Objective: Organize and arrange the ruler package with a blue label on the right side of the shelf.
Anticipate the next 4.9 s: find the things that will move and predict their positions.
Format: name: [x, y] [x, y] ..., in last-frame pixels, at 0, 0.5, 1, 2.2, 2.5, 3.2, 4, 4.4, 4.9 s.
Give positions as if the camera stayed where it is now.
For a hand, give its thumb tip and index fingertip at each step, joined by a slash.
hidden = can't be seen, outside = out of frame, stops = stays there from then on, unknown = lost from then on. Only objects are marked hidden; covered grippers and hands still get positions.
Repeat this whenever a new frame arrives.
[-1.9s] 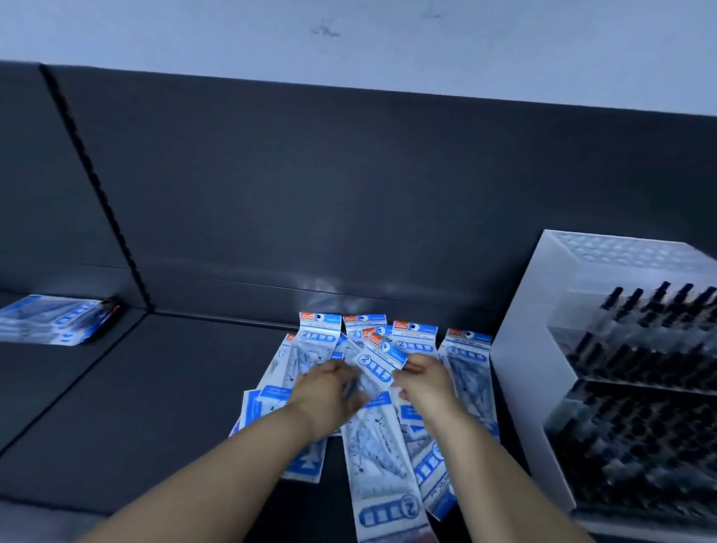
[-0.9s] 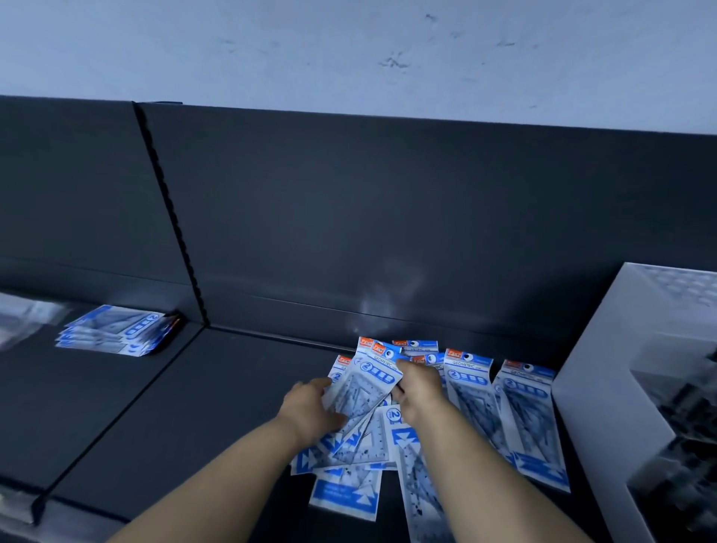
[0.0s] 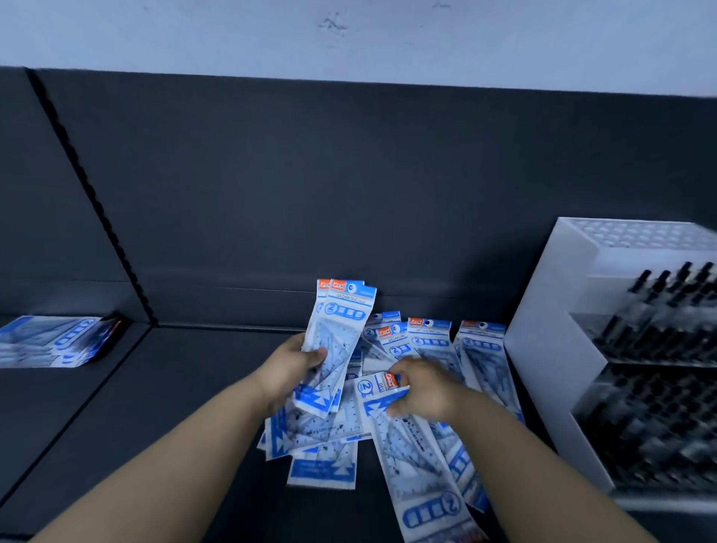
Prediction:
bunch of blue-label set square packages: [334, 347] [379, 433] [405, 426] [339, 392] [297, 360] [317, 362] [346, 369] [348, 388] [341, 374]
left hand: [325, 351]/[331, 347] [351, 422]/[354, 418] [371, 402]/[384, 405] [310, 392]/[318, 355] [288, 365]/[280, 380] [307, 379]/[304, 343] [309, 381]/[293, 330] [312, 401]/[302, 357] [305, 393]/[276, 338]
right hand: [384, 409]/[388, 368] [404, 390]/[411, 399] [401, 357]/[393, 343] [377, 396]/[376, 383] [373, 334]/[378, 324] [312, 370]/[308, 356] [383, 381]/[387, 351] [378, 388]/[384, 351] [366, 384]/[373, 363]

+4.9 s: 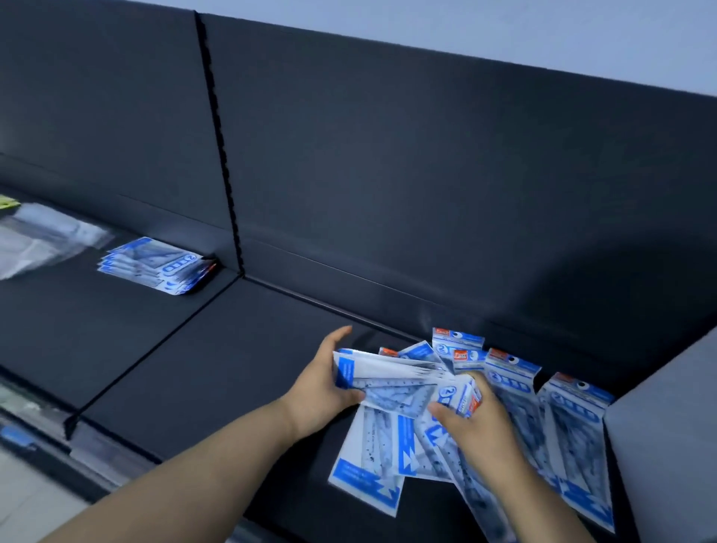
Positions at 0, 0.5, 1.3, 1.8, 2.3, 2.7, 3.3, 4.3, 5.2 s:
bunch of blue-label set square packages: [403, 384] [221, 326] [135, 301] [142, 294] stops
bunch of blue-label set square packages: hidden hidden hidden [395, 445] [473, 487] [440, 468] [453, 495] [466, 404] [460, 373]
left hand: [365, 394]/[349, 327] [144, 297]/[146, 262] [125, 289]/[152, 271] [293, 431]/[336, 389] [401, 466]/[402, 402] [366, 437]/[372, 360] [421, 465]/[432, 443] [452, 395]/[462, 402] [437, 368]/[447, 340]
right hand: [430, 408]/[444, 388] [196, 330]/[211, 313] [111, 297]/[167, 273] [315, 442]/[356, 412] outside [516, 523]/[514, 519] [518, 447]/[500, 441] [495, 442]/[524, 419] [565, 397]/[536, 393]

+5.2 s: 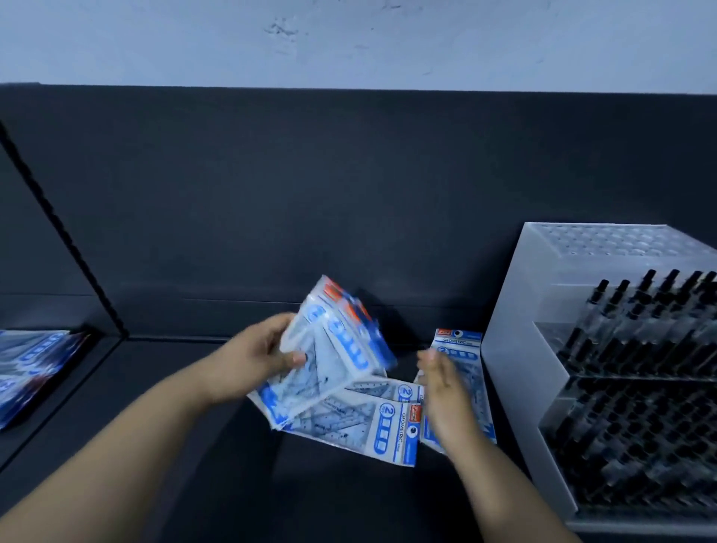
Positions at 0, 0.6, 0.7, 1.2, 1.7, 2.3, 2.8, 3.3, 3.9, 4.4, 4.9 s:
bunch of blue-label set square packages: [323, 356] [351, 438] [363, 403] [350, 411] [347, 401] [175, 417] outside outside stops
bunch of blue-label set square packages: [465, 381] [465, 381] [465, 381] [465, 381] [465, 381] [465, 381] [465, 381] [465, 381] [465, 381] [344, 403] [396, 378]
left hand: [309, 359]/[317, 332] [348, 417]/[366, 384] [355, 393]/[377, 352] [310, 406]/[321, 395] [303, 414]/[289, 373] [77, 407]/[66, 373] outside [57, 438]/[93, 395] [389, 405]/[394, 373] [354, 371]/[355, 375] [386, 365]/[391, 366]
right hand: [428, 347]/[414, 352] [379, 427]/[371, 397] [387, 408]/[378, 388] [373, 422]/[373, 392] [371, 415]/[375, 392] [165, 441]/[153, 430] outside [14, 415]/[93, 383] [448, 444]/[458, 424] [439, 425]/[467, 382] [432, 398]/[431, 401]

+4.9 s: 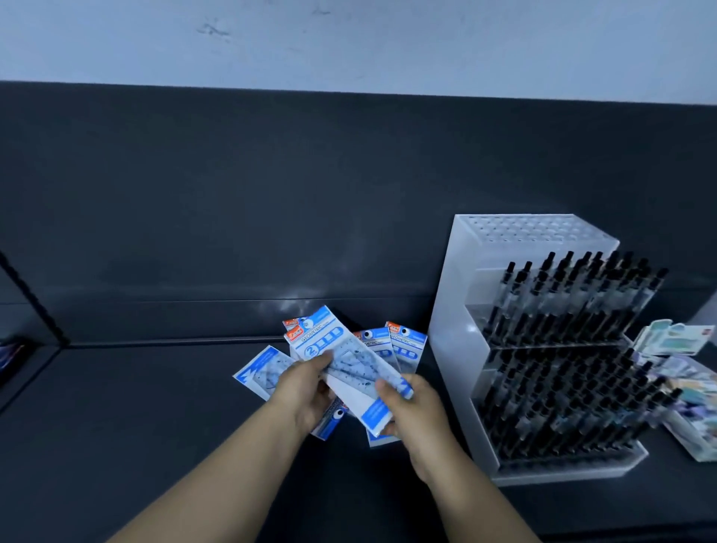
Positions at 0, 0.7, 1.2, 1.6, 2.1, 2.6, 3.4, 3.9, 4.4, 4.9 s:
bunch of blue-label set square packages: [350, 367] [377, 383] [385, 339] [335, 421] [319, 419] [291, 374] [309, 350] [302, 396] [306, 394] [157, 443]
left hand: [335, 354]/[340, 354] [368, 410]/[368, 383] [287, 399]/[293, 374] [266, 401]/[269, 371] [299, 410]/[279, 415] [277, 394]/[285, 382] [266, 380]/[253, 349] [248, 417]/[235, 360] [256, 408]/[242, 367] [59, 466]/[33, 419]
right hand: [377, 380]/[377, 383] [388, 375]/[384, 380] [396, 344]/[383, 339] [345, 421]/[329, 421] [327, 424]/[304, 413] [323, 382]/[313, 385] [339, 334]/[356, 315] [327, 407]/[332, 381] [325, 404]/[326, 390] [130, 465]/[131, 452]

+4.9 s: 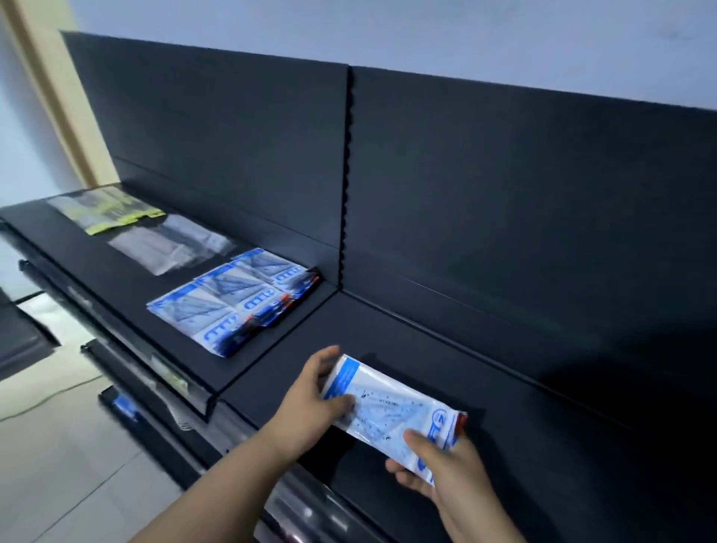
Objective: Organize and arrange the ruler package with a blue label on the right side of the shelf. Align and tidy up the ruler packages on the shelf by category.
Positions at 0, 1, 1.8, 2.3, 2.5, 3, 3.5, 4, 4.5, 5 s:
bunch of blue-label set square packages: [392, 414] [236, 327] [282, 334] [282, 334] [282, 334] hidden hidden hidden hidden hidden
bunch of yellow-label clear ruler packages: [105, 208] [105, 208] [105, 208] [105, 208] [105, 208] [105, 208] [104, 209] [117, 211] stops
left hand: [357, 403]/[345, 352] [191, 293]/[199, 280] [76, 258]/[115, 235] outside/[10, 201] outside/[38, 198] [45, 196]/[81, 190] [68, 215]/[104, 184] [79, 211]/[124, 186] [83, 210]/[126, 187] [84, 211]/[120, 191]
right hand: [403, 436]/[403, 423] [205, 284]/[236, 282] [53, 255]/[132, 243] outside/[44, 224] outside/[58, 210] [57, 213]/[88, 192] [74, 226]/[116, 192] [87, 221]/[136, 192] [94, 218]/[138, 201] [92, 219]/[132, 204]

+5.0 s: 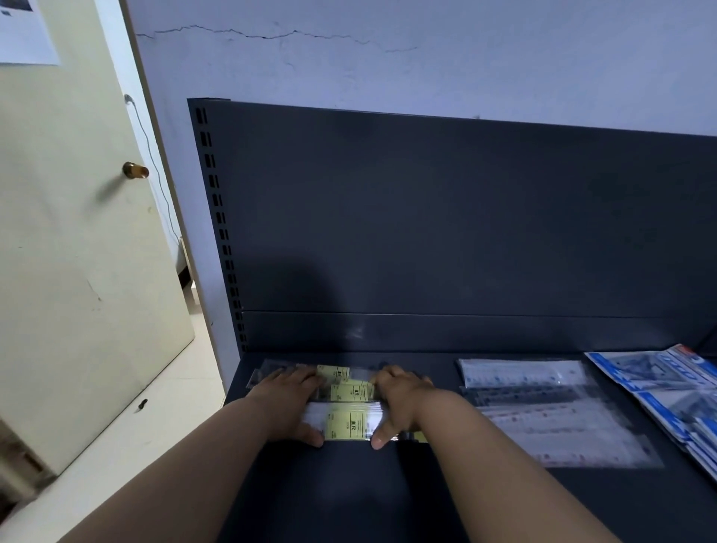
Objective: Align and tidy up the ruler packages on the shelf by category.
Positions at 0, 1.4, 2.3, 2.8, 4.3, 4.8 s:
bunch of yellow-label clear ruler packages: [347, 405] [347, 409] [348, 413] [346, 423] [339, 428] [339, 418]
left hand: [322, 440]/[328, 369] [320, 441]/[322, 371] [307, 419]/[321, 386] [302, 435]/[311, 393] [296, 428]/[306, 390] [275, 432]/[250, 368]
right hand: [374, 446]/[370, 379] [374, 444]/[371, 380] [372, 425]/[374, 393] [374, 425]/[373, 397] [352, 448]/[349, 394] [368, 426]/[350, 388]

